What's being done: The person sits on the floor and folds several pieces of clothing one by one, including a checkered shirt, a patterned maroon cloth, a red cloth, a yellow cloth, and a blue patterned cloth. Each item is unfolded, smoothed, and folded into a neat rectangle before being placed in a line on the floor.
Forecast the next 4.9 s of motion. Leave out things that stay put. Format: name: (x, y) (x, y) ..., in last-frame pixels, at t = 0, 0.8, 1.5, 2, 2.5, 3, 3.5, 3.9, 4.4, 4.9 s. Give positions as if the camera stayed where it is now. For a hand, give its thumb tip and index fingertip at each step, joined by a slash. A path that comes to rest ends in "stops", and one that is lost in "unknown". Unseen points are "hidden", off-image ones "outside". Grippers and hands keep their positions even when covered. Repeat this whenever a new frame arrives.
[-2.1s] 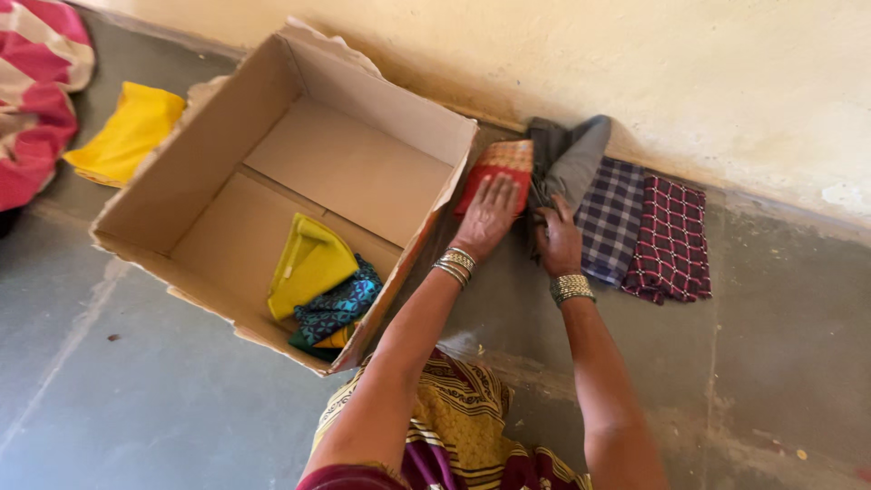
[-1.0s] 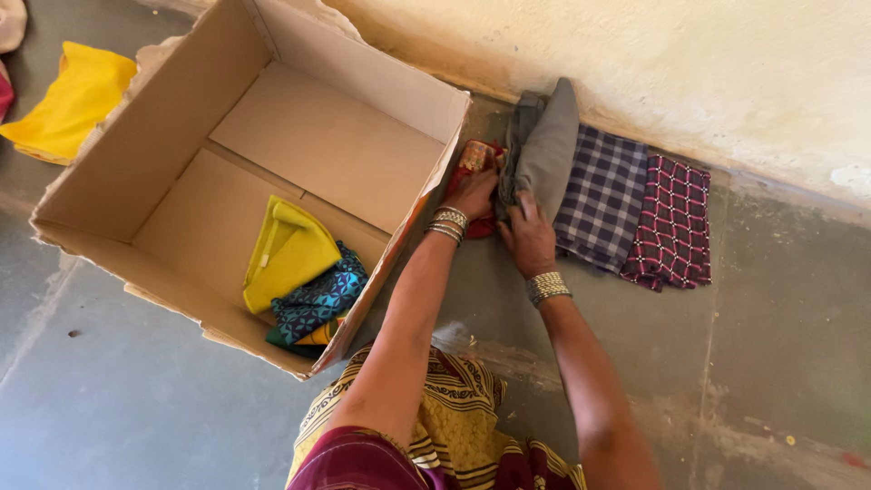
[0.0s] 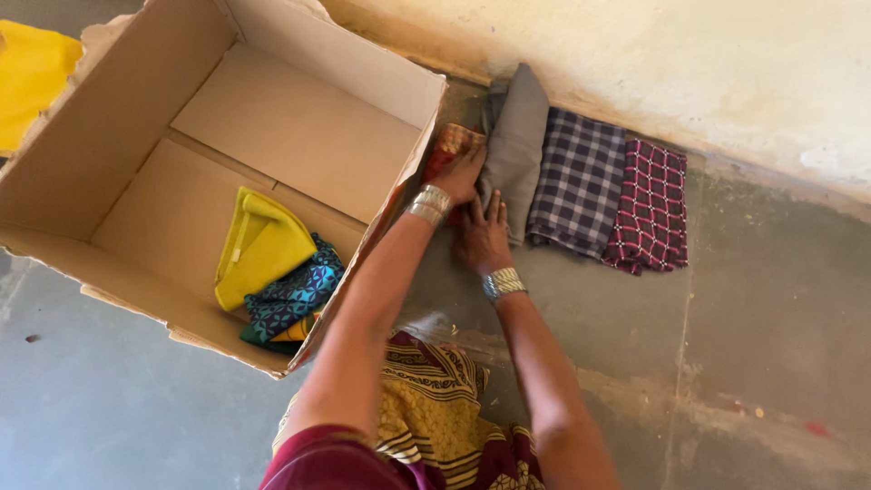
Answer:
red cloth with gold border: (449, 154) (453, 148) (434, 180) stops
folded gray garment: (514, 147) (495, 185) stops
lime-yellow ribbed cloth: (260, 246) (260, 246) (260, 246) (257, 227) (221, 186) (494, 292) (502, 284) (503, 281) (572, 435) outside
blue patterned cloth: (295, 290) (295, 290) (295, 290) (323, 265) (288, 265) (515, 405) (501, 358) (508, 356) (410, 280) outside
left hand: (468, 183)/(483, 145) (457, 189)/(464, 170) (283, 256)/(285, 248) (311, 241)/(322, 219) (257, 226)/(264, 220) (501, 377)/(517, 360) (500, 388)/(502, 383) (501, 385)/(508, 373) (466, 302)/(463, 288) (534, 487)/(553, 455)
right hand: (458, 239)/(463, 205) (455, 258)/(453, 229) (483, 372)/(498, 336) (474, 406)/(490, 359) (475, 404)/(489, 357) (482, 403)/(491, 376) (546, 333)/(547, 327) (527, 279)/(537, 260) (719, 437)/(729, 426) outside

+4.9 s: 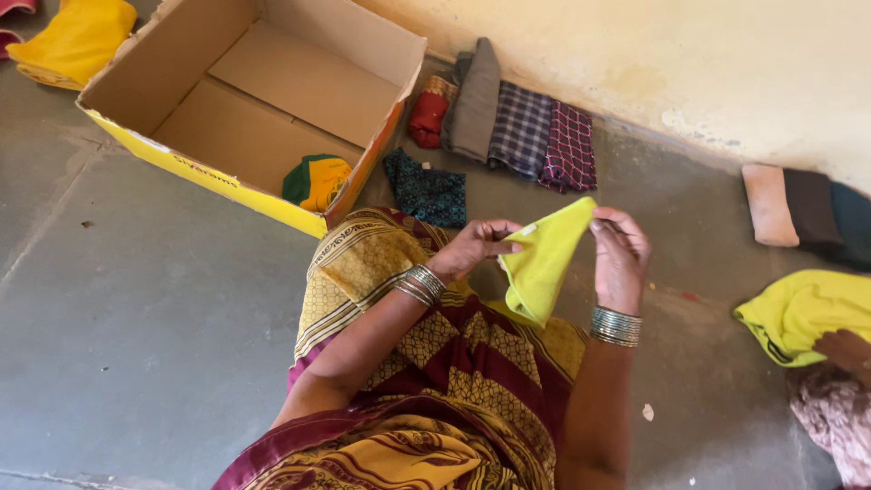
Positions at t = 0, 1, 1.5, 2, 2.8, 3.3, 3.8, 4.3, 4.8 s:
lime-yellow ribbed cloth: (544, 259) (602, 281) (600, 183) (607, 195) (585, 277) (583, 275) (614, 296) (612, 300) (605, 296)
left hand: (520, 247)/(529, 234) (493, 243)/(492, 234) (523, 105)/(528, 100) (517, 108)/(516, 90) (593, 239)/(596, 257) (581, 229)/(581, 252) (615, 264)/(612, 286) (608, 276)/(607, 300) (603, 268)/(604, 291)
right hand: (598, 223)/(601, 208) (719, 243)/(729, 229) (728, 203)/(728, 194) (740, 211)/(739, 204) (622, 284)/(631, 266) (739, 387)/(738, 382) (666, 362)/(680, 351) (637, 337)/(647, 329) (660, 352)/(665, 342)

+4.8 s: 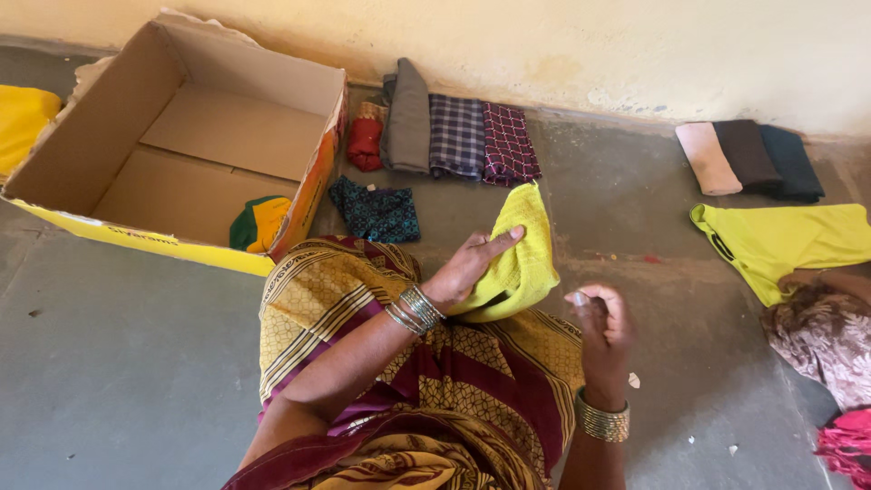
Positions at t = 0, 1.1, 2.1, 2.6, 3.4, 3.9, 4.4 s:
lime-yellow ribbed cloth: (519, 259) (509, 256) (512, 263) (501, 246) (484, 202) (483, 196) (504, 178)
left hand: (515, 234)/(526, 256) (507, 231)/(519, 251) (515, 246)/(522, 258) (481, 252)/(480, 241) (372, 151)/(370, 151) (408, 131)/(404, 129) (412, 177)/(417, 165)
right hand: (579, 298)/(583, 288) (577, 295)/(578, 288) (684, 392)/(697, 392) (541, 212)/(545, 205) (603, 171)/(611, 163) (603, 164)/(610, 167) (590, 199)/(593, 187)

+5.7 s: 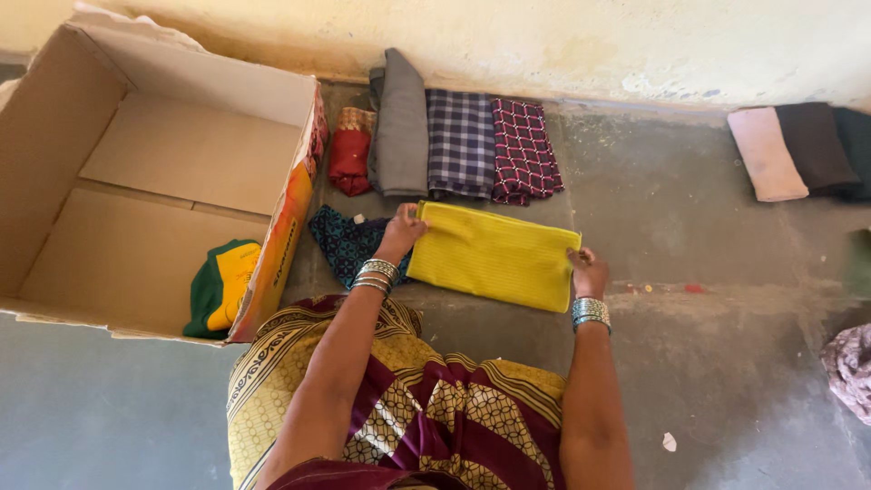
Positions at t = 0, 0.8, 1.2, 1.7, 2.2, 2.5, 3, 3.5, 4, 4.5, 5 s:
lime-yellow ribbed cloth: (493, 256) (492, 256) (489, 252) (473, 249) (474, 251) (463, 250) (463, 252) (464, 253) (459, 255) stops
left hand: (428, 223)/(415, 208) (464, 290)/(463, 277) (444, 233)/(452, 247) (453, 253)/(440, 225) (452, 252)/(449, 253) (435, 272)/(434, 268) (450, 256)/(442, 232) (457, 267)/(456, 222) (442, 263)/(421, 247) (434, 269)/(432, 244) (421, 261)/(431, 253)
right hand: (568, 247)/(571, 249) (553, 274)/(562, 271) (496, 253)/(491, 245) (494, 260)/(494, 249) (485, 282)/(489, 254) (474, 294)/(482, 250) (473, 291)/(473, 266) (472, 291)/(476, 261) (482, 283)/(493, 269) (471, 300)/(478, 283) (478, 289)/(482, 288)

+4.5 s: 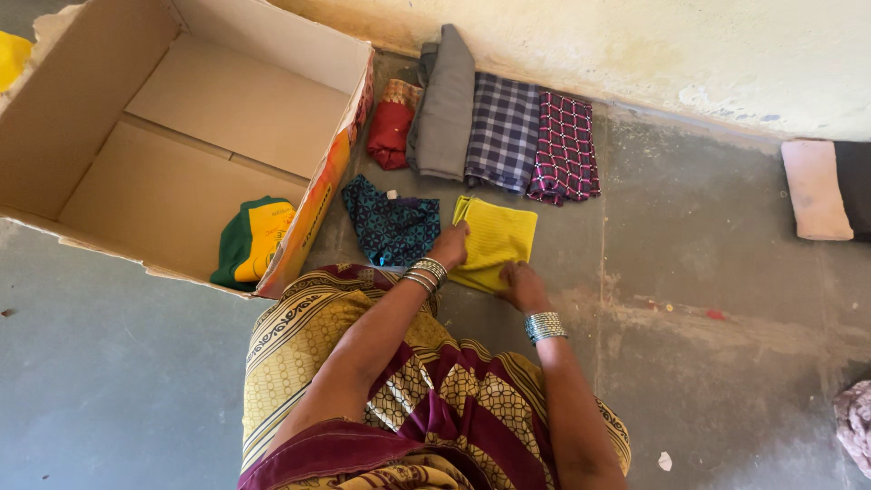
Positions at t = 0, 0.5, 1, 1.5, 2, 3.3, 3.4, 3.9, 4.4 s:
lime-yellow ribbed cloth: (494, 244) (488, 245) (493, 246) (491, 242) (498, 247) (492, 260) (494, 263) (552, 247) (591, 224)
left hand: (464, 256)/(466, 231) (452, 247)/(463, 240) (468, 251)/(459, 226) (469, 245)/(473, 243) (477, 260)/(484, 252) (478, 247)/(473, 220) (476, 249)/(474, 224) (462, 257)/(475, 221) (459, 267)/(478, 236)
right hand: (497, 294)/(507, 278) (506, 283)/(510, 284) (493, 289)/(498, 285) (497, 279)/(498, 282) (515, 268)/(530, 254) (488, 293)/(484, 293) (498, 281)/(497, 275) (580, 255)/(575, 261) (571, 256)/(591, 251)

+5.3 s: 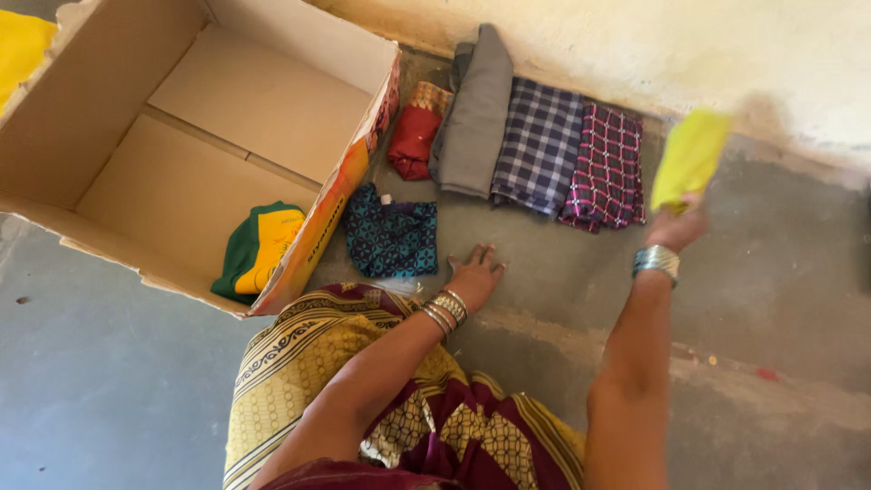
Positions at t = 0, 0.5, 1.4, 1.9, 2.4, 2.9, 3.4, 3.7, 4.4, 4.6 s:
lime-yellow ribbed cloth: (689, 161) (672, 193) stops
blue patterned cloth: (389, 234) (389, 234) (479, 282) (526, 304) (500, 287) (557, 308) (623, 331) (574, 371) (563, 357) (605, 329)
left hand: (480, 288)/(503, 264) (474, 307)/(505, 266) (505, 314)/(506, 306) (501, 353)/(529, 328) (509, 361)/(538, 315) (486, 310)/(479, 272) (573, 356)/(560, 329) (549, 332)/(554, 328) (556, 316)/(555, 307) (551, 302)/(542, 298)
right hand: (672, 198)/(685, 192) (627, 248)/(664, 241) (549, 335)/(562, 333) (558, 324)/(583, 318) (536, 314)/(549, 307) (613, 326)/(619, 301) (629, 335)/(664, 304) (617, 361)/(636, 325) (562, 352)/(573, 337) (585, 322)/(607, 309)

